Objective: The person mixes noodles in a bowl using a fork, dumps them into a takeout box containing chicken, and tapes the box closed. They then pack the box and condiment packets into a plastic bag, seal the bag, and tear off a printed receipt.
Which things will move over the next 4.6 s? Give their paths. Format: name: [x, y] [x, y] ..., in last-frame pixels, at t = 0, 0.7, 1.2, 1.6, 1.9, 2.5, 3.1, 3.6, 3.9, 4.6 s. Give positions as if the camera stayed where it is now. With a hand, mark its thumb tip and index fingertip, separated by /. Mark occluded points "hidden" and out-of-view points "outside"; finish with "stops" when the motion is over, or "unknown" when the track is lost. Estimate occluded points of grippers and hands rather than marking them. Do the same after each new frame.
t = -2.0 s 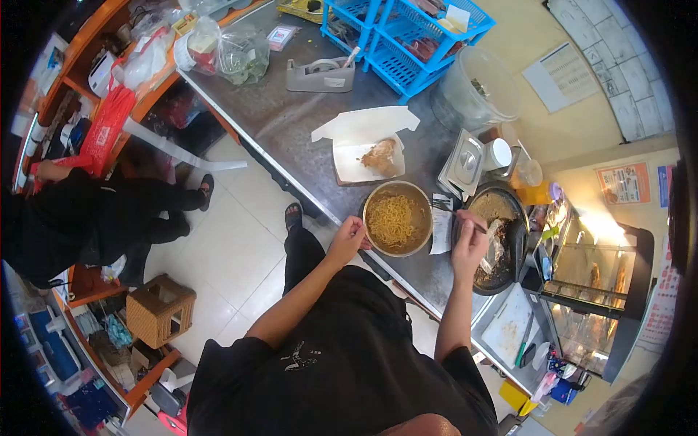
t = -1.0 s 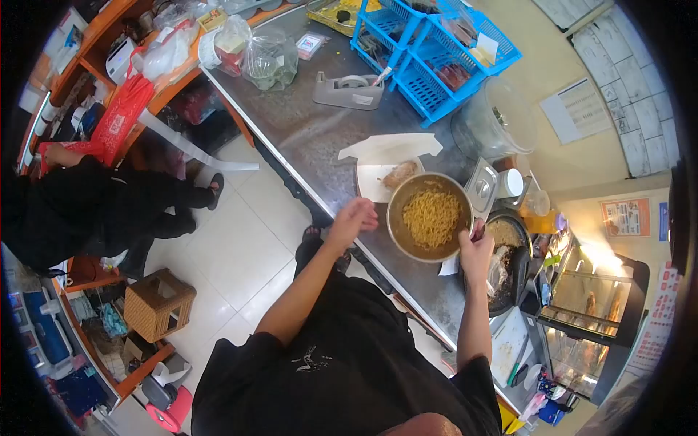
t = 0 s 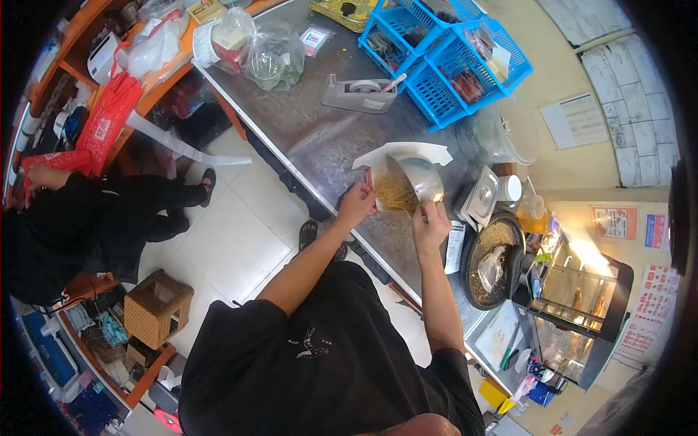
steel mixing bowl: [414, 181] [420, 179] [423, 177] [427, 176] [435, 189] [434, 210] [428, 210] [424, 217] [419, 223] [456, 301]
metal fork: hidden hidden hidden hidden hidden [472, 244] [492, 206] [445, 178] [434, 192] [470, 314]
yellow noodles: [396, 193] [389, 191] [387, 193] [388, 192] [385, 192] [381, 188] stops
left hand: [373, 193]/[370, 191] [371, 191]/[369, 192] [372, 192]/[366, 195] [371, 194]/[366, 197] [365, 193]/[362, 195] [391, 205]/[394, 206] [394, 213]/[396, 211] [392, 218]/[393, 218] [389, 222]/[393, 223] [436, 298]/[436, 294]
right hand: [422, 206]/[424, 207] [424, 209]/[426, 212] [425, 204]/[425, 204] [438, 201]/[440, 202] [462, 203]/[465, 210] [454, 234]/[463, 238] [520, 194]/[505, 198] [455, 159]/[447, 166] [440, 168]/[440, 173] [490, 350]/[489, 343]

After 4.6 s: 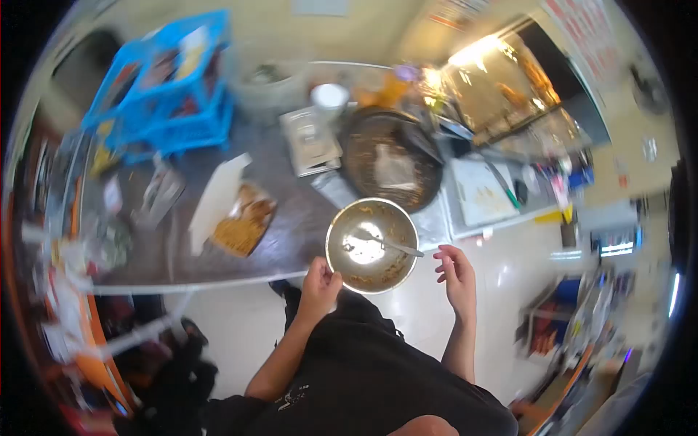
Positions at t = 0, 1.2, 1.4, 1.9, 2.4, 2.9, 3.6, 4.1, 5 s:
steel mixing bowl: [372, 245] [496, 194] stops
metal fork: [393, 245] [534, 238] [556, 236] hidden hidden hidden hidden hidden hidden
yellow noodles: [236, 234] [236, 234] [236, 234] [236, 234] [236, 234] [241, 235] [251, 210] [252, 212] [243, 208]
left hand: [339, 272]/[334, 270] [534, 232]/[530, 221] [571, 269]/[573, 256] [519, 384]/[523, 374] [228, 319]/[234, 308] [192, 229]/[214, 229] [216, 246]/[202, 226] [229, 251]/[234, 238] [218, 235]/[215, 224]
right hand: [445, 256]/[441, 248] [508, 219]/[501, 217] [479, 240]/[471, 239] [442, 237]/[434, 244] [406, 214]/[401, 226] [266, 195]/[260, 197] [264, 232]/[279, 206] [261, 241]/[255, 227] [252, 226]/[253, 218]

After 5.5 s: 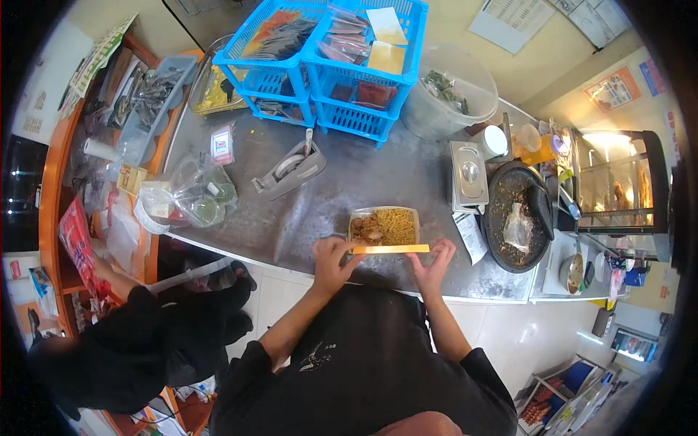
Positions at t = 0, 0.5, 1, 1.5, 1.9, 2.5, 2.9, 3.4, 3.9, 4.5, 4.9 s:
paper takeout box: [385, 232] [387, 231] [390, 228] [388, 229] [388, 229] [383, 231] [384, 231] [379, 234] [349, 237] stops
long label backing strip: [180, 279] [180, 279] [180, 279] [180, 279] [180, 279] [180, 279] [180, 279] [180, 279] [180, 279] [162, 266] [160, 267]
left hand: [362, 259]/[355, 243] [360, 232]/[353, 216] [364, 229]/[357, 216] [358, 225]/[355, 218] [357, 232]/[356, 222] [364, 218]/[361, 208] [365, 215]/[361, 209] [355, 214]/[354, 202] [136, 302]/[134, 301] [119, 282]/[118, 279] [119, 283]/[117, 279]
right hand: [412, 251]/[432, 243] [415, 233]/[415, 219] [420, 237]/[425, 222] [415, 231]/[420, 218] [417, 230]/[423, 217] [406, 215]/[407, 212] [407, 214]/[407, 212] [405, 211]/[403, 207] [207, 254]/[205, 251] [111, 283]/[108, 282] [112, 283]/[110, 281]

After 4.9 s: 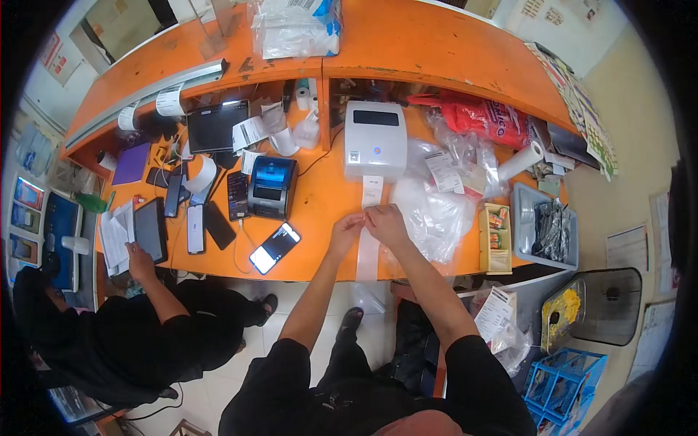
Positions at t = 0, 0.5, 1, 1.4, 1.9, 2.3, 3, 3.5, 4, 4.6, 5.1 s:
white printed sticker label: [372, 201] [371, 201] [373, 211] [373, 204] [411, 291] [490, 422] outside outside outside outside outside
long label backing strip: [369, 246] [363, 248] [365, 249] [363, 242] [346, 248] stops
left hand: [362, 222]/[365, 215] [365, 223]/[367, 215] [362, 224]/[359, 218] [367, 210]/[366, 210] [394, 293]/[398, 287] [472, 405]/[479, 394] outside outside outside outside outside
right hand: [367, 218]/[369, 214] [379, 211]/[378, 206] [401, 246]/[401, 242] [374, 277]/[374, 260] [425, 291]/[415, 282] [486, 423]/[489, 419] outside outside outside outside outside

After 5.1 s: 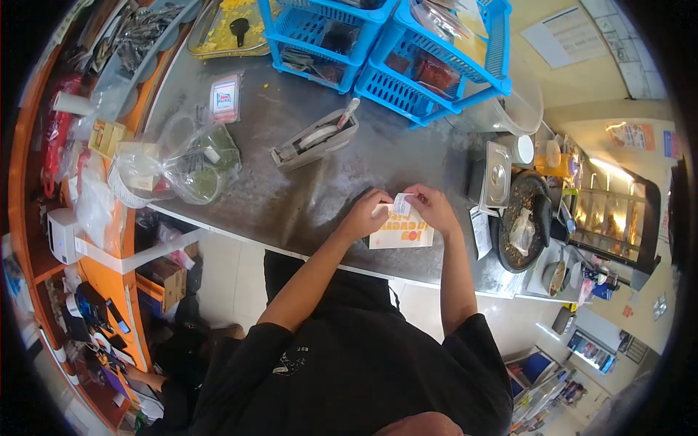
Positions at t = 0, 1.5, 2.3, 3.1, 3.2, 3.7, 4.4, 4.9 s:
paper takeout box: [400, 227] [397, 228] [379, 243] hidden hidden hidden hidden [305, 282]
white printed sticker label: [80, 252] [80, 252] [80, 252] [80, 252] [80, 252] [80, 255] [118, 254] [203, 248]
long label backing strip: [133, 262] [133, 262] [133, 262] [128, 244] [125, 245] [127, 248] [135, 261] [135, 261]
left hand: [386, 210]/[389, 202] [389, 210]/[394, 200] [348, 242]/[351, 218] [87, 254]/[86, 253] [86, 256]/[84, 254] [88, 255]/[86, 253] [79, 265]/[85, 255] [187, 250]/[201, 237]
right hand: [409, 199]/[408, 194] [402, 207]/[402, 203] [411, 222]/[411, 210] [79, 268]/[77, 268] [77, 265]/[74, 264] [79, 260]/[78, 258] [75, 258]/[72, 257] [190, 257]/[193, 242]

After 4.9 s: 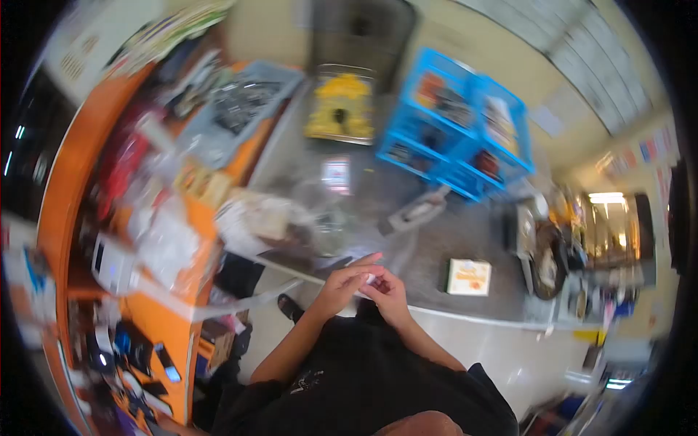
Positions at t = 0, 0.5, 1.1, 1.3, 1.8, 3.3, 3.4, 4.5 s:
paper takeout box: [468, 277] [482, 275] [476, 274] [476, 275] [478, 275] [431, 263] stops
white printed sticker label: [370, 279] [484, 268] [476, 266] [480, 264] [477, 269] hidden hidden hidden
left hand: [365, 277]/[379, 267] [477, 271]/[475, 257] [474, 273]/[471, 261] [474, 273]/[471, 261] [476, 271]/[473, 259] [428, 280]/[431, 270] [396, 288]/[398, 279] [169, 250]/[162, 241]
right hand: [362, 285]/[364, 273] [495, 265]/[492, 266] [482, 260]/[484, 257] [487, 256]/[492, 252] [486, 265]/[485, 261] [441, 260]/[450, 238] [430, 265]/[439, 242] [314, 237]/[310, 235]

